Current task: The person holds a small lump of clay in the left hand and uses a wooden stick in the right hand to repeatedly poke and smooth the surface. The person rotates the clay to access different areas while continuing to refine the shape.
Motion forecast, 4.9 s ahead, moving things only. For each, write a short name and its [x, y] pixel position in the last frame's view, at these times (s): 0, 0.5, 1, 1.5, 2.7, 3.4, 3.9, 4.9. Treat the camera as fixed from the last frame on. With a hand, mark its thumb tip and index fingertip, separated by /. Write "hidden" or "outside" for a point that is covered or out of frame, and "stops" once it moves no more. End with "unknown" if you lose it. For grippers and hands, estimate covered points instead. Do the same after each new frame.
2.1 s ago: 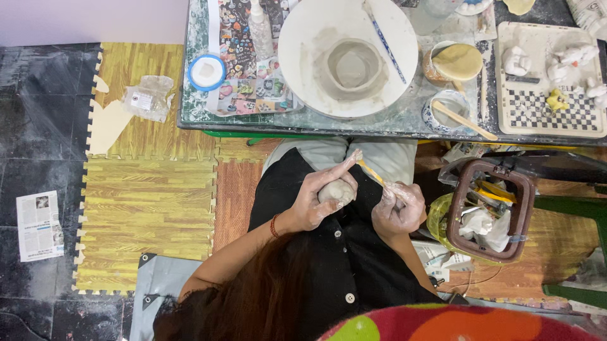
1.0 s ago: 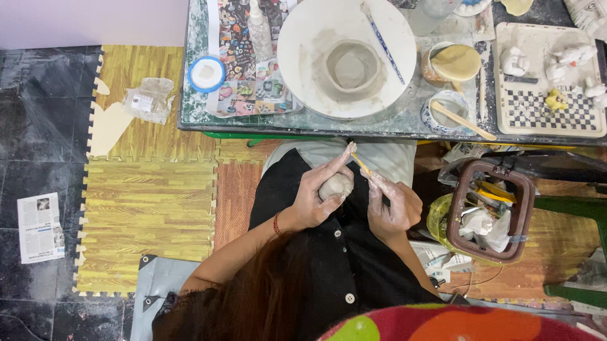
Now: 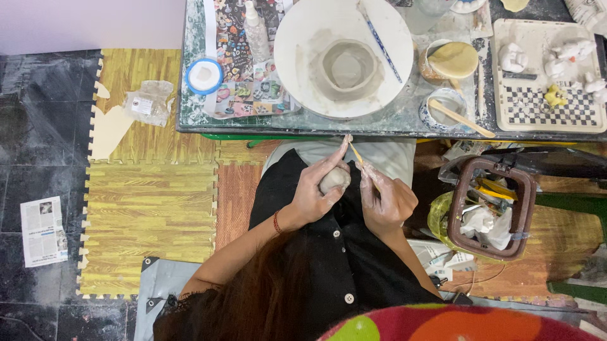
grey clay lump: [335, 180] [336, 179] [336, 174] [320, 149] [317, 148] [315, 146] [316, 147] [320, 149]
yellow sculpting stick: [359, 158] [360, 157] [369, 137] [361, 112] [372, 107] [379, 115] [375, 105] [355, 115]
left hand: [341, 186]/[345, 140] [342, 186]/[344, 140] [341, 182]/[347, 136] [333, 152]/[322, 109] [329, 151]/[322, 112] [326, 149]/[319, 111] [326, 149]/[320, 112] [331, 152]/[326, 112]
right hand: [365, 171]/[371, 166] [364, 168]/[369, 164] [374, 149]/[379, 143] [364, 114]/[366, 109] [377, 109]/[382, 105] [385, 119]/[393, 114] [385, 109]/[388, 104] [360, 119]/[363, 115]

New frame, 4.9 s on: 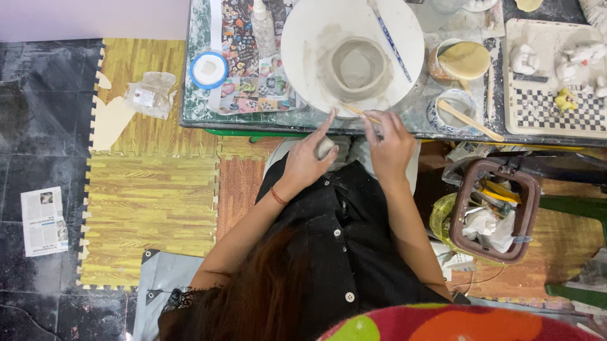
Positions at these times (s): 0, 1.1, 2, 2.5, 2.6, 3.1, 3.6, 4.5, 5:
yellow sculpting stick: [362, 115] [387, 97] [399, 97] [394, 102] [381, 101] [384, 101] [374, 103] [399, 104] [408, 102]
right hand: [367, 119]/[371, 114] [395, 99]/[400, 92] [407, 98]/[408, 90] [399, 102]/[403, 96] [388, 103]/[395, 96] [392, 104]/[397, 96] [382, 106]/[388, 100] [403, 107]/[413, 103] [411, 107]/[419, 101]

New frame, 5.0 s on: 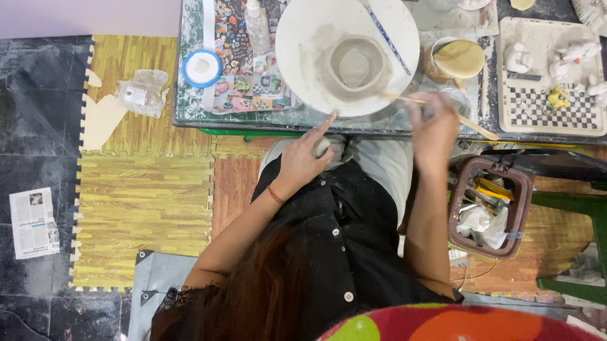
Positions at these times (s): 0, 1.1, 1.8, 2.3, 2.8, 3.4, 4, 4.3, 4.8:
grey clay lump: [322, 147] [321, 147] [321, 147] [321, 148] [322, 149] [322, 149] [315, 149] [329, 152] [335, 150]
yellow sculpting stick: [405, 99] [381, 104] [410, 91] [390, 97] [392, 100] [406, 93] [410, 101] [407, 119] [400, 130]
left hand: [332, 150]/[333, 112] [334, 151]/[333, 113] [333, 152]/[333, 115] [333, 151]/[333, 115] [333, 153]/[333, 116] [333, 154]/[333, 116] [325, 151]/[320, 111] [341, 158]/[338, 117] [338, 149]/[341, 111]
right hand: [408, 104]/[416, 98] [387, 107]/[396, 102] [416, 96]/[422, 88] [399, 101]/[401, 93] [397, 104]/[401, 96] [413, 98]/[418, 91] [420, 104]/[428, 98] [416, 125]/[424, 118] [407, 135]/[416, 130]

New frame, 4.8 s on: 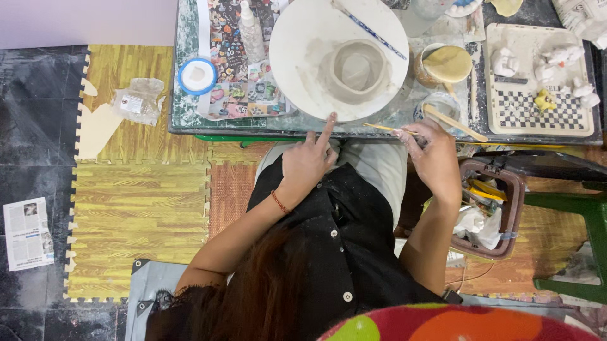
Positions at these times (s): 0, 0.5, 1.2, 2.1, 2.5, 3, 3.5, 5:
yellow sculpting stick: [391, 130] [372, 129] [350, 126] [371, 114] [358, 106] [352, 112] [355, 111] [379, 103]
left hand: [332, 150]/[333, 113] [326, 155]/[324, 116] [329, 155]/[323, 114] [327, 156]/[325, 115] [328, 156]/[326, 116] [333, 157]/[335, 118] [339, 157]/[347, 120] [352, 155]/[357, 113]
right hand: [397, 135]/[405, 130] [383, 137]/[386, 129] [357, 135]/[357, 127] [380, 118]/[388, 119] [368, 112]/[374, 109] [364, 119]/[370, 117] [366, 122]/[372, 120] [388, 109]/[395, 108]

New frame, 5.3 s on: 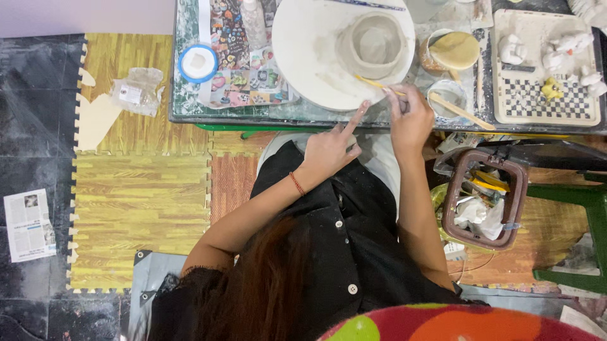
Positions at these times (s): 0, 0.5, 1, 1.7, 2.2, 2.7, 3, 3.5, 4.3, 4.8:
grey clay lump: hidden hidden hidden [327, 157] [327, 155] [316, 149] stops
yellow sculpting stick: [379, 86] [371, 85] [381, 118] [382, 122] [380, 140] [361, 157] [358, 161] [361, 161] stops
left hand: [359, 150]/[364, 105] [361, 148]/[366, 104] [353, 147]/[356, 106] [325, 133]/[336, 148] [341, 156]/[342, 139] [351, 154]/[326, 118] [343, 152]/[320, 115] stops
right hand: [389, 91]/[395, 89] [382, 96]/[389, 94] [393, 124]/[395, 122] [391, 134]/[387, 133] [388, 148]/[386, 146] [375, 168]/[370, 170] [371, 168]/[366, 169] [375, 169]/[372, 166] stops

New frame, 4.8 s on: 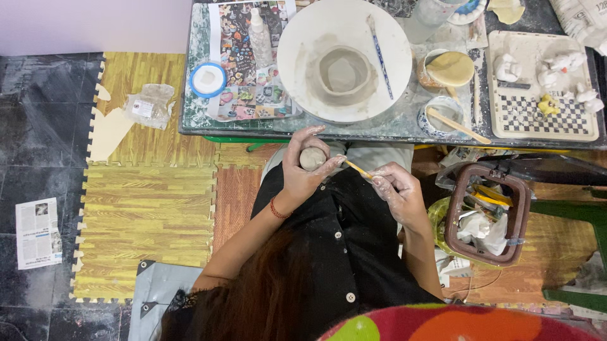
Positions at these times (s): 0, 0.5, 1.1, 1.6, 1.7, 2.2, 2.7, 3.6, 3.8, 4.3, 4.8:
grey clay lump: [313, 158] [305, 158] [310, 173] [308, 172] [309, 170] [295, 155] [313, 170] [306, 166] [311, 186] [310, 197] [313, 200]
yellow sculpting stick: [361, 171] [360, 165] [351, 174] [353, 178] [354, 178] [361, 179] [360, 182] [370, 180] [380, 191] [374, 200] [369, 200]
left hand: [340, 160]/[321, 128] [333, 155]/[310, 128] [344, 171]/[315, 152] [342, 169]/[316, 149] [341, 165]/[314, 146] [324, 148]/[299, 123] [343, 168]/[321, 142] [337, 164]/[316, 138] [347, 192]/[318, 167] [347, 203]/[318, 180] [348, 210]/[323, 183]
right hand: [377, 180]/[372, 177] [375, 177]/[374, 173] [360, 192]/[368, 186] [361, 195]/[369, 189] [362, 195]/[368, 188] [368, 190]/[378, 186] [368, 194]/[377, 192] [384, 191]/[392, 188] [393, 193]/[397, 186] [391, 197]/[389, 190] [387, 193]/[386, 189]

